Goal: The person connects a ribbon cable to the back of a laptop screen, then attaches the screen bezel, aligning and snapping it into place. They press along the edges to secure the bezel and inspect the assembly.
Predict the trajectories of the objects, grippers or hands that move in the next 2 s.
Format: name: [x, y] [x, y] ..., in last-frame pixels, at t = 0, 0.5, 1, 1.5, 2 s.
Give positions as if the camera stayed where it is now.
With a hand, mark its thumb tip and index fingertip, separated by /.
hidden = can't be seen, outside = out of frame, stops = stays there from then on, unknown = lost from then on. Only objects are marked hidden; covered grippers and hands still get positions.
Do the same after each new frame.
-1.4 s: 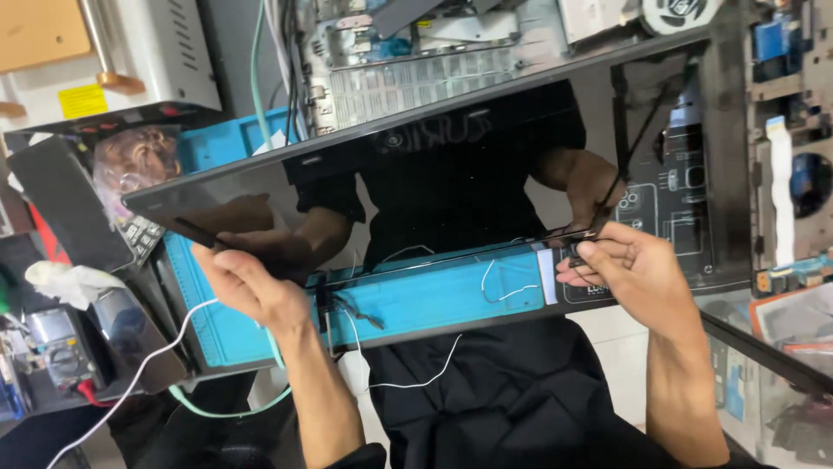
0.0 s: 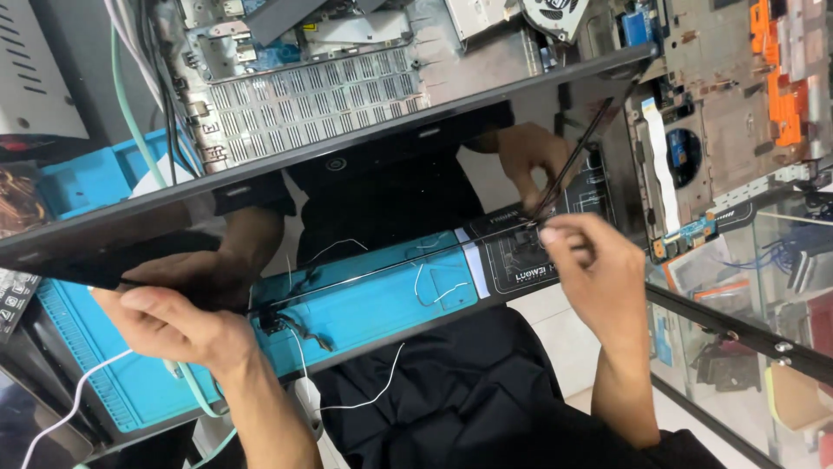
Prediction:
black laptop screen with bezel: [364, 202] [371, 202] [372, 214] [375, 223] [379, 232]
left hand: [132, 302]/[137, 263] [136, 297]/[152, 261] [155, 302]/[119, 267] [158, 309]/[142, 275] [152, 322]/[140, 291]
right hand: [550, 231]/[554, 223] [530, 197]/[537, 153] [530, 191]/[543, 172] [533, 199]/[543, 163] [536, 206]/[557, 174]

